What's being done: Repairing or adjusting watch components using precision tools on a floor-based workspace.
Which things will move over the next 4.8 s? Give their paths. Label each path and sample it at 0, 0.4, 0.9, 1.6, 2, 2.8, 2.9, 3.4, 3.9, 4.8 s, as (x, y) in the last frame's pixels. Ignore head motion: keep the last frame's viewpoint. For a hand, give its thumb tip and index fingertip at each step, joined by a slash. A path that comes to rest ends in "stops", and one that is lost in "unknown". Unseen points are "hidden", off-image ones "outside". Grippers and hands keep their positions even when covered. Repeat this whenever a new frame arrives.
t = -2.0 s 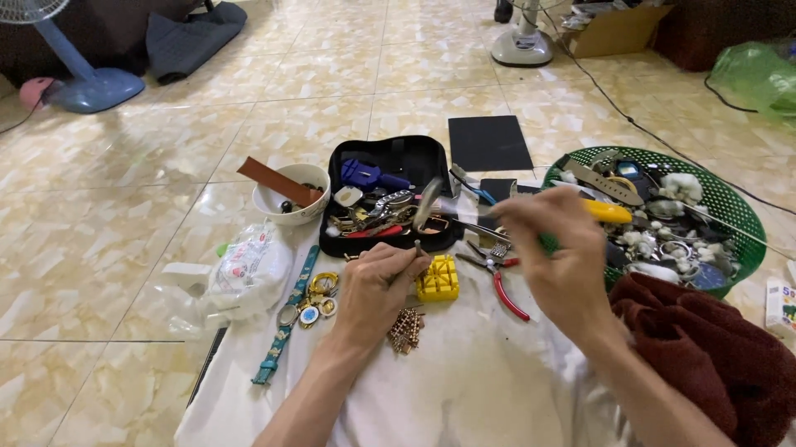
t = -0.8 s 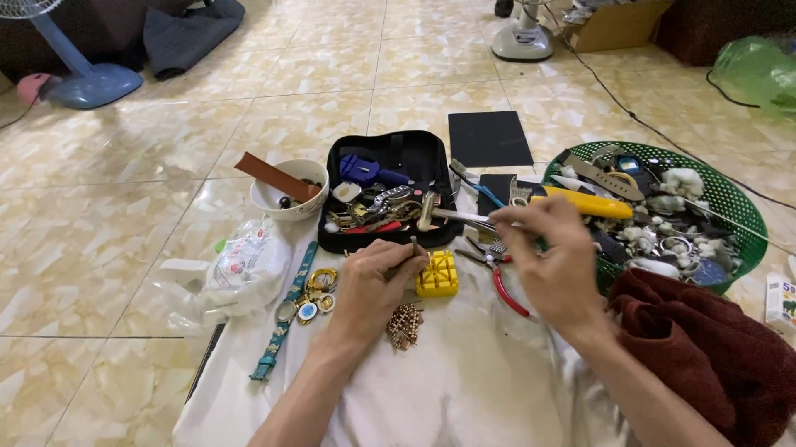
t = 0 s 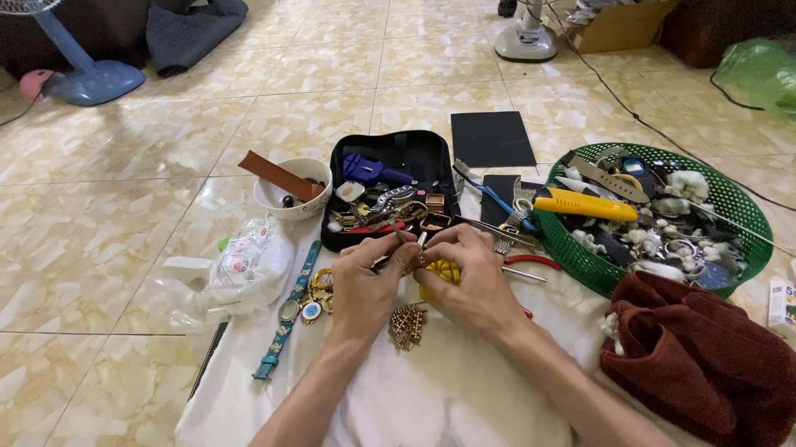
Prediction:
thin metal pin punch: (402, 238) (402, 240) (371, 224) (380, 224) (383, 227) (395, 230) (394, 230) (399, 228) (394, 228) hidden
gold metal link watch band: (414, 262) (415, 261) (397, 250) (402, 253) (403, 253) (419, 258) (419, 259) (408, 266) stops
left hand: (422, 243)/(418, 238) (421, 244)/(417, 237) (393, 229)/(392, 222) (399, 237)/(399, 223) (409, 234)/(406, 227) (406, 229)/(407, 226) (410, 231)/(407, 225) (413, 230)/(408, 225) (408, 232)/(405, 230) (402, 231)/(400, 235)
right hand: (418, 275)/(420, 268) (422, 277)/(423, 273) (424, 280)/(428, 276) (416, 310)/(420, 308) (435, 270)/(435, 265) (431, 272)/(431, 269) (431, 270)/(431, 268) (411, 288)/(425, 284) (413, 275)/(419, 266) (425, 263)/(420, 254)

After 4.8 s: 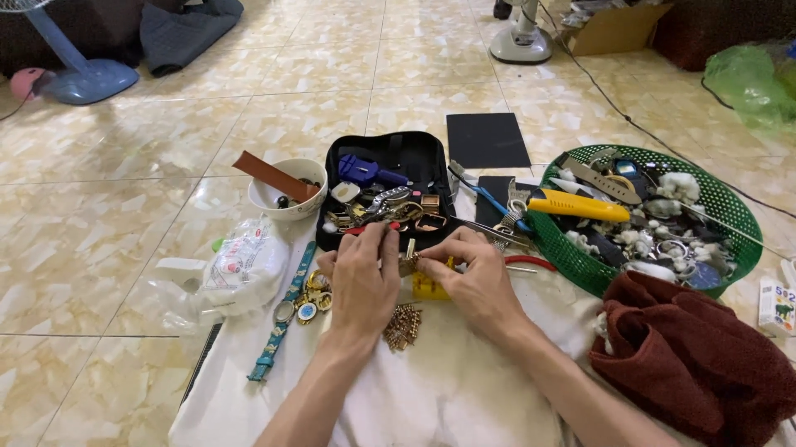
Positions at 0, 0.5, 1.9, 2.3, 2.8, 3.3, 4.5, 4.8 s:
small watchmaker's hammer: (474, 261) (474, 261) (474, 261) (474, 261) (474, 261) (475, 259) (468, 222) (473, 214)
left hand: (396, 232)/(395, 236) (417, 232)/(406, 240) (415, 242)/(412, 245) (420, 245)/(415, 246) (422, 251)/(419, 255) (419, 250)/(422, 255) stops
right hand: (420, 264)/(414, 255) (423, 263)/(417, 254) (425, 265)/(421, 261) (425, 264)/(421, 261) (431, 271)/(426, 267) (483, 267)/(481, 260) (506, 228)/(495, 220) (513, 223)/(501, 217)

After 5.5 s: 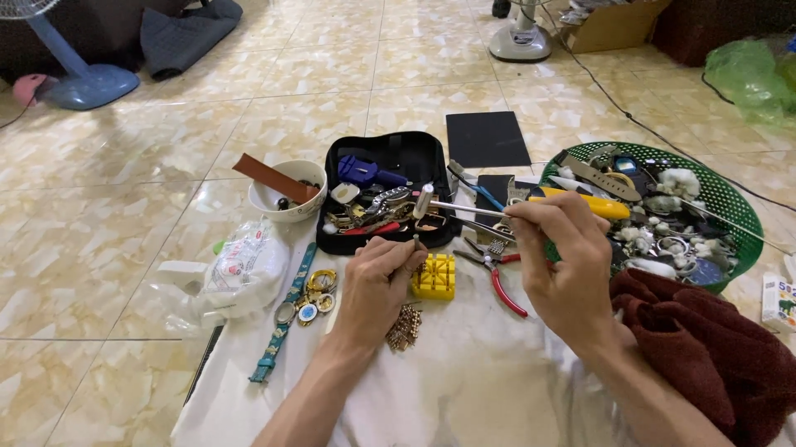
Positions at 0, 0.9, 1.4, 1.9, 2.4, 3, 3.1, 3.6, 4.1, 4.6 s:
small watchmaker's hammer: (474, 210) (471, 225) (461, 253) (473, 257) stops
thin metal pin punch: (417, 245) (415, 247) (384, 237) (372, 232) (368, 230) (366, 230) (368, 230) (380, 230) (385, 229) (394, 233)
gold metal link watch band: (418, 269) (417, 270) (400, 255) (394, 254) (389, 254) (390, 265) (390, 266) (401, 266) (401, 269) (409, 262)
left hand: (422, 254)/(427, 257) (421, 255)/(424, 259) (405, 242)/(404, 233) (396, 234)/(391, 226) (391, 231)/(382, 219) (374, 225)/(380, 228) (370, 225)/(375, 230) (397, 231)/(394, 243) (403, 232)/(395, 244) (400, 234)/(403, 239)
right hand: (517, 219)/(505, 210) (507, 231)/(498, 226) (473, 261)/(472, 255) (414, 266)/(413, 264) (413, 281)/(413, 274) (405, 270)/(407, 268) (409, 268)/(410, 268) (416, 294)/(416, 293) (408, 278)/(414, 268) (427, 262)/(423, 259)

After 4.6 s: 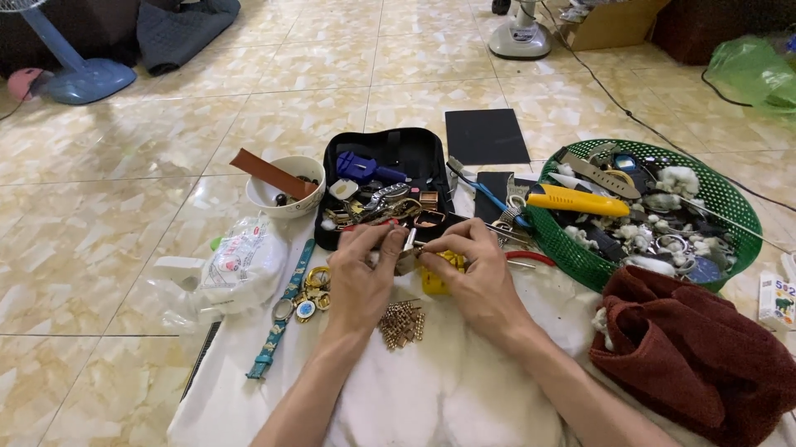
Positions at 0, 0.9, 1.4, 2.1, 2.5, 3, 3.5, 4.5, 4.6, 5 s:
thin metal pin punch: (393, 230) (400, 234) (389, 226) (415, 227) (413, 227) (410, 227) (408, 228) (413, 233) stops
gold metal link watch band: (408, 260) (407, 265) (404, 267) (419, 257) (422, 254) (423, 257) (416, 258) (422, 262) stops
left hand: (399, 230)/(402, 236) (405, 231)/(403, 239) (394, 225)/(395, 236) (418, 230)/(418, 248) (423, 231)/(420, 246) (427, 233)/(422, 245) (413, 229)/(408, 246) (427, 236)/(416, 243) stops
right hand: (426, 259)/(422, 256) (415, 280)/(409, 255) (419, 267)/(413, 259) (423, 258)/(418, 252) (426, 259)/(422, 250) (428, 258)/(423, 253) (431, 255)/(423, 248) (438, 261)/(432, 252) stops

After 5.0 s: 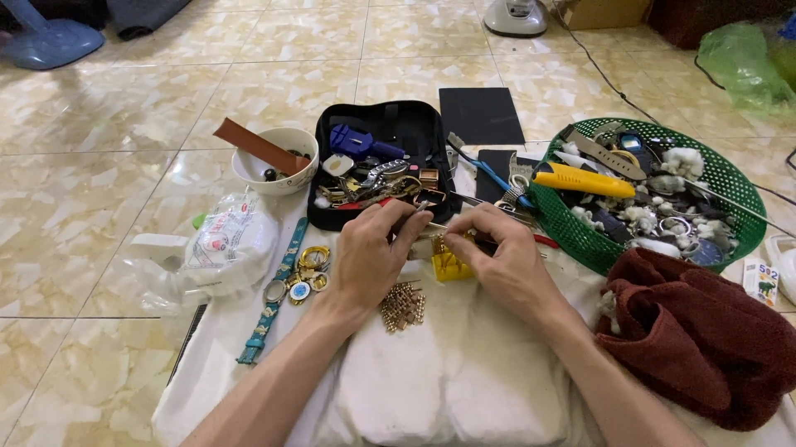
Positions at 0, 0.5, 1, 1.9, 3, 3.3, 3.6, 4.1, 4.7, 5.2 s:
gold metal link watch band: (428, 243) (421, 255) (430, 251) (422, 243) (422, 247) (420, 247) (418, 246) (414, 255) stops
left hand: (431, 213)/(419, 223) (431, 213)/(419, 222) (439, 224)/(428, 231) (436, 222)/(421, 221) (432, 223)/(421, 227) (434, 223)/(422, 227) (431, 222)/(421, 226) (429, 218)/(418, 225) (408, 202)/(413, 205) (424, 219)/(419, 219)
right hand: (448, 239)/(442, 234) (437, 249)/(434, 241) (447, 247)/(440, 243) (439, 277)/(432, 236) (443, 249)/(435, 236) (437, 261)/(434, 233) (432, 276)/(432, 235) (426, 270)/(430, 235) (432, 248)/(429, 243) (432, 247)/(427, 241)

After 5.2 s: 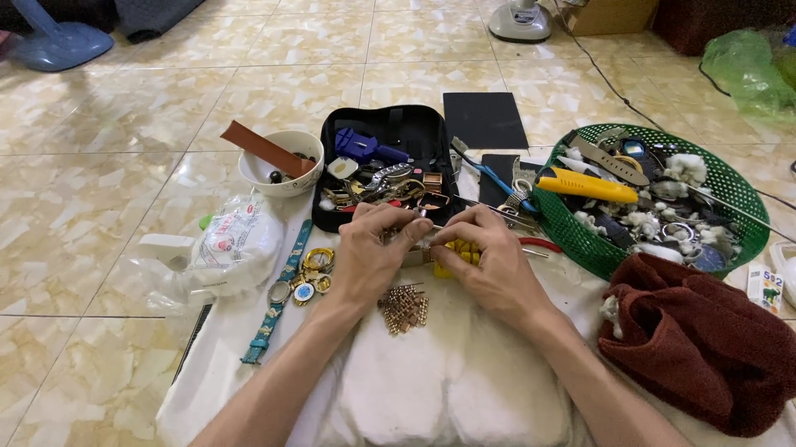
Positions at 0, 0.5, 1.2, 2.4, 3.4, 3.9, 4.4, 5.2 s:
small watchmaker's hammer: (486, 241) (486, 241) (486, 241) (486, 241) (486, 241) (483, 239) (472, 229) (473, 226)
right hand: (436, 250)/(431, 244) (434, 251)/(431, 244) (436, 250)/(433, 246) (443, 285)/(442, 226) (437, 275)/(444, 226) (467, 244)/(459, 224) (485, 233)/(479, 230) (483, 233)/(478, 230)

